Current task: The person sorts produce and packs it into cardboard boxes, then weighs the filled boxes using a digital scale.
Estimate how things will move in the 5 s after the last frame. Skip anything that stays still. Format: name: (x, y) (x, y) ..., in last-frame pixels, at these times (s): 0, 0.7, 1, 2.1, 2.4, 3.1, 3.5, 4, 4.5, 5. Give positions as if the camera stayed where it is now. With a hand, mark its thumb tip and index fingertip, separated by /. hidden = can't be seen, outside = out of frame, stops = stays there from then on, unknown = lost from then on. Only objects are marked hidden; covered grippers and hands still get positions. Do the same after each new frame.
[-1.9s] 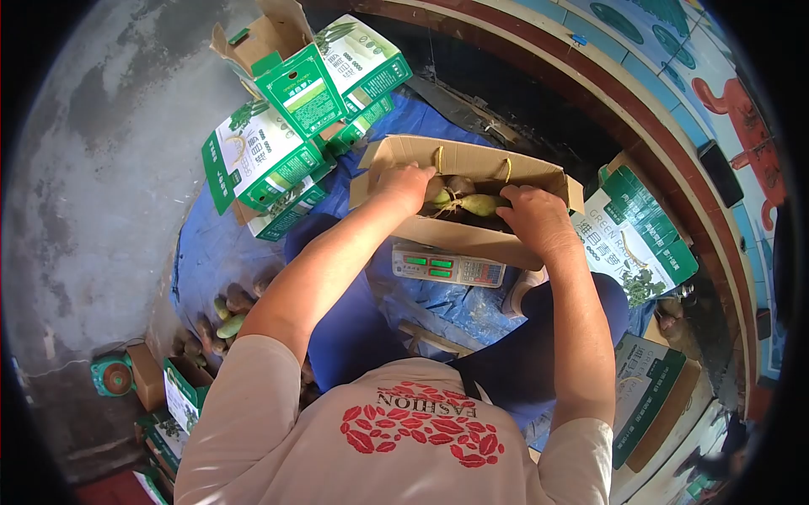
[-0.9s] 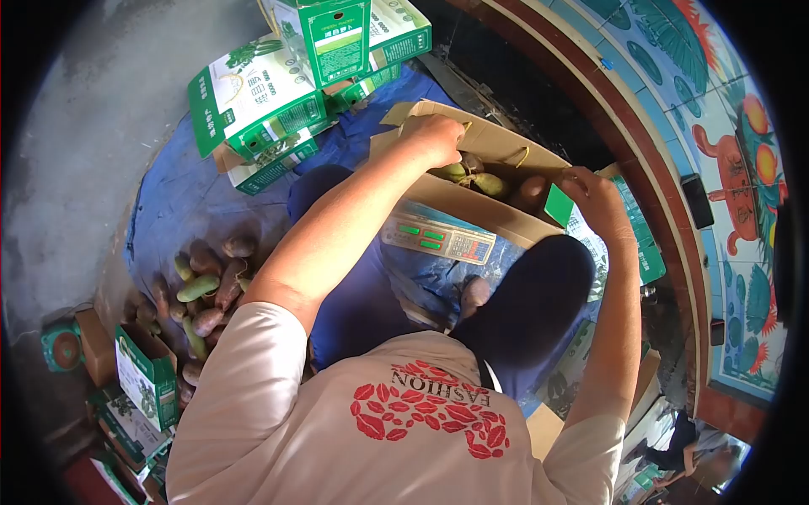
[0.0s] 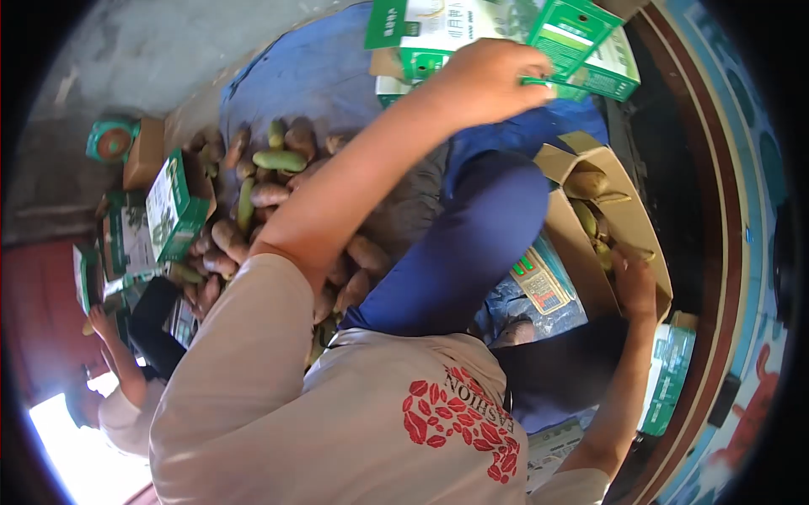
small cardboard produce box with yellow handles: (600, 227) (603, 229) (611, 228) (611, 255) (612, 256) (605, 234) (605, 238) (610, 267) (590, 394) (487, 467)
long reddish-brown radish: hidden (337, 266) (334, 267) (608, 239) (594, 255) (580, 262) stops
left hand: (548, 94)/(544, 73) (337, 260)/(332, 241) (337, 273)/(335, 250) (642, 260)/(641, 233) (619, 266)/(625, 242) (578, 234)/(570, 235) (582, 233)/(579, 235) (604, 264)/(609, 259) (593, 403)/(601, 404) (523, 492)/(526, 490)
right hand: (612, 256)/(617, 250) (598, 277)/(603, 271) (596, 284)/(602, 275) (649, 297)/(649, 302) (652, 296)/(653, 301) (674, 265)/(676, 262) (654, 259)/(653, 256) (649, 306)/(648, 301) (584, 446)/(583, 445) (477, 497)/(475, 498)

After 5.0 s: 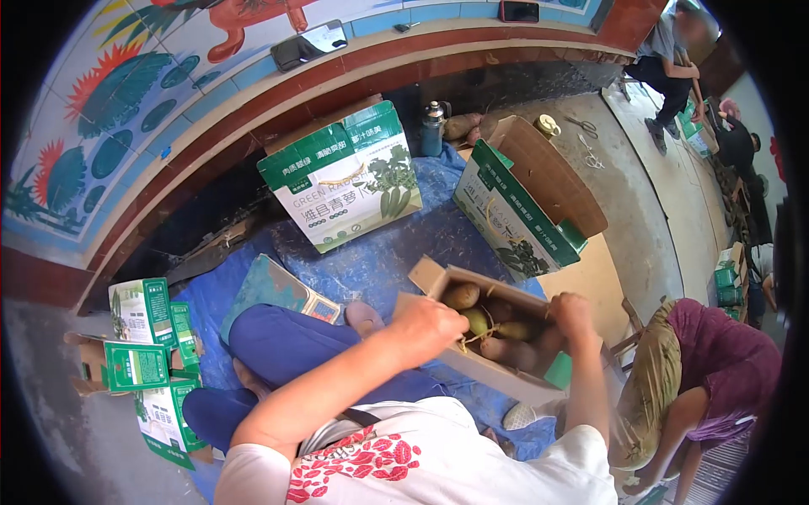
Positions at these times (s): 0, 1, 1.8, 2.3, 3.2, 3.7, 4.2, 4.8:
green and white radish carton: (525, 205) (513, 210) (156, 188) (189, 320) (194, 327) (193, 325) (186, 320) (186, 308)
left hand: (458, 336)/(455, 332) (194, 344)/(195, 340) (158, 371)/(157, 366) (143, 387)/(133, 385) (219, 382)/(203, 367) (203, 375)/(196, 364) (199, 365)/(189, 357) (197, 359)/(188, 350)
right hand: (555, 309)/(558, 308) (549, 216)/(555, 218) (170, 168)/(177, 138) (200, 303)/(198, 304) (229, 324)/(226, 323) (226, 314)/(224, 312) (225, 263)/(219, 244) (330, 159)/(321, 137)

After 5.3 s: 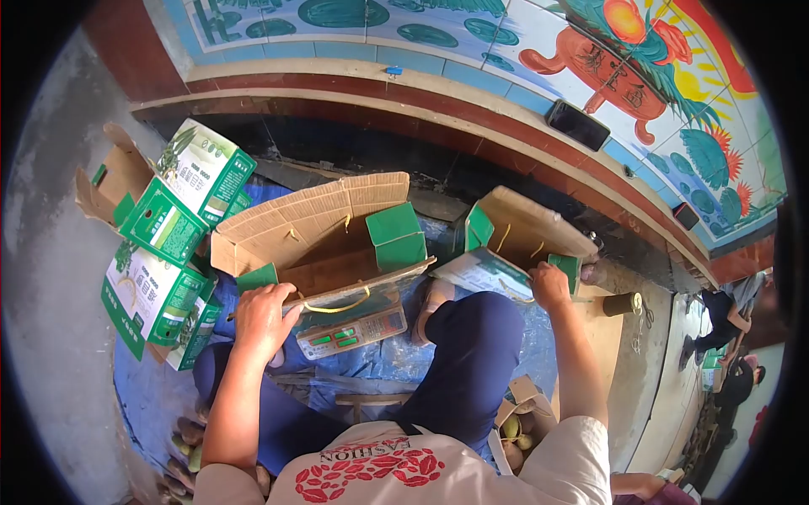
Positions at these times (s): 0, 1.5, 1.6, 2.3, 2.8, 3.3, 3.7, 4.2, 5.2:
green and white radish carton: (322, 252) (313, 255) (310, 255) (304, 267) (299, 273) (295, 279) (287, 283) (283, 277) (301, 260)
plump tan-brown radish: hidden hidden hidden hidden hidden hidden (239, 397) (260, 392) (198, 352)
left hand: (297, 309)/(290, 290) (291, 306)/(279, 276) (293, 308)/(280, 281) (285, 311)/(280, 314) (288, 311)/(277, 309) (175, 342)/(169, 335) (211, 416)/(209, 416) (268, 402)/(253, 403) (203, 361)/(198, 353)
right hand: (530, 281)/(532, 275) (517, 266)/(535, 233) (516, 254)/(530, 225) (372, 287)/(361, 271) (366, 281)/(362, 273) (357, 289)/(345, 280) (345, 292)/(334, 281) (335, 289)/(321, 280) (338, 290)/(335, 287)

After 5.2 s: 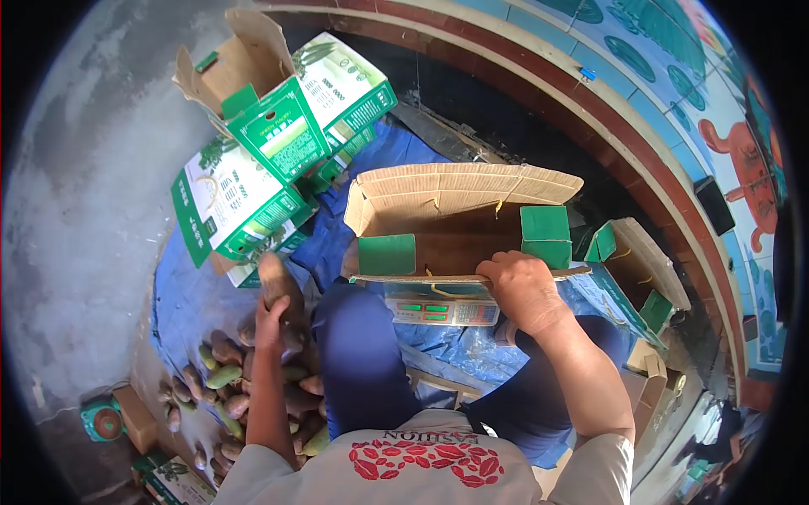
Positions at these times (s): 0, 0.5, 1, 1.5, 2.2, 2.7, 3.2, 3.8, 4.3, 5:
green and white radish carton: (461, 234) (476, 238) (476, 240) (471, 245) (469, 245) (466, 244) (464, 243) (470, 245) (477, 249) (481, 244)
plump tan-brown radish: (281, 285) (446, 236) (446, 251) hidden hidden hidden hidden hidden hidden hidden
long brown radish: hidden hidden hidden hidden hidden hidden hidden (285, 352) (334, 248) (446, 254)
left hand: (285, 298)/(278, 285) (439, 282)/(440, 213) (447, 279)/(449, 241) (431, 251)/(424, 233) (319, 361)/(314, 360) (338, 388)/(334, 376) (338, 395)/(333, 389) (291, 362)/(271, 352) (294, 276)/(271, 234) (444, 276)/(439, 231)

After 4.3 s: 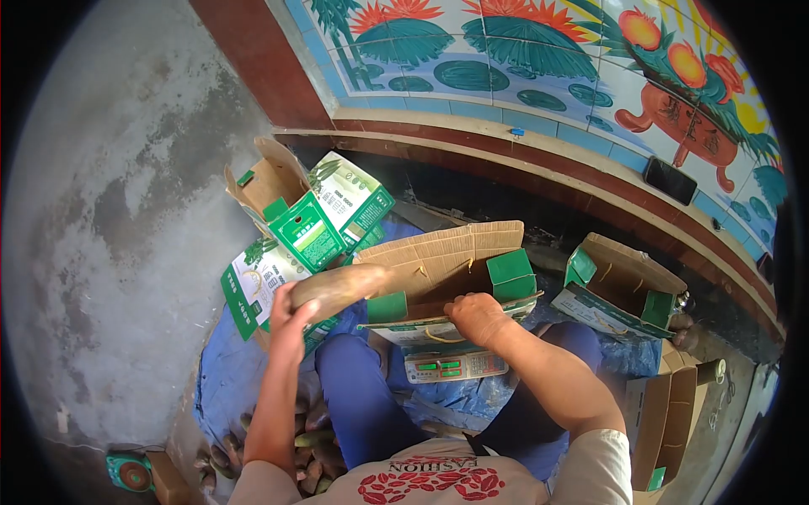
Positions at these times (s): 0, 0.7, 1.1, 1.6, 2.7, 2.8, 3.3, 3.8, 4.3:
long brown radish: (339, 289) (429, 301) hidden hidden hidden hidden hidden hidden hidden
thick brown radish: hidden hidden hidden hidden hidden hidden hidden (342, 447) (303, 315)
left hand: (314, 304)/(301, 283) (429, 316)/(423, 286) (416, 287)/(418, 275) (314, 374)/(313, 372) (370, 466)/(362, 457) (369, 465)/(361, 457) (367, 461)/(358, 453) (345, 450)/(336, 442) (303, 332)/(288, 309)

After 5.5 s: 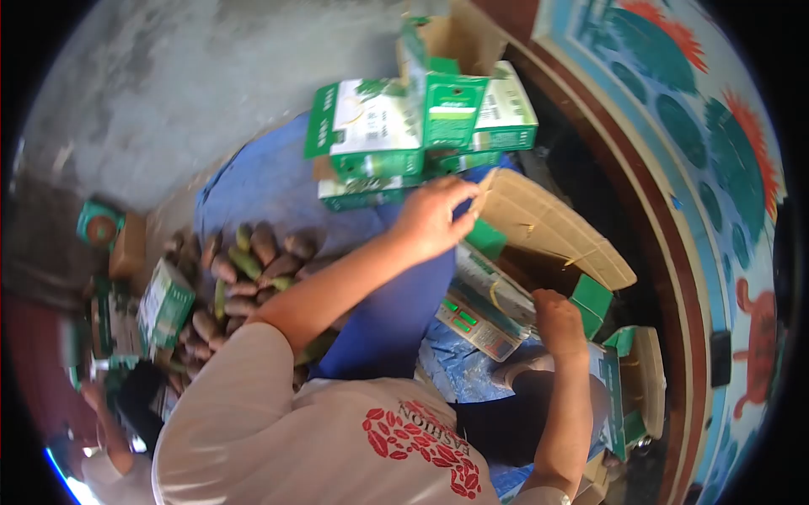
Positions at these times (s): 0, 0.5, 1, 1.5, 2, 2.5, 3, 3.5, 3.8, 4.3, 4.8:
green and white radish carton: (537, 263) (522, 255) (517, 254) (517, 256) (524, 253) (530, 259) (536, 259) (545, 262) (552, 267) stops
long green radish: hidden (305, 345) (305, 345) (311, 344) (315, 293) (455, 197) (530, 262) (542, 269) (548, 272) stops
left hand: (471, 212)/(475, 193) (289, 278)/(286, 276) (295, 365)/(290, 347) (311, 362)/(304, 361) (316, 300)/(303, 297) (441, 217)/(417, 202) (526, 253)/(529, 242) (422, 204)/(424, 197) (352, 251)/(354, 245) (323, 303)/(318, 284) (328, 314)/(317, 292)
right hand: (543, 306)/(539, 304) (536, 298)/(535, 291) (537, 292)/(537, 285) (537, 292)/(537, 286) (535, 297)/(534, 290) (534, 297)/(533, 290) (534, 298)/(533, 290) (540, 297)/(533, 286) (537, 300)/(534, 293) stops

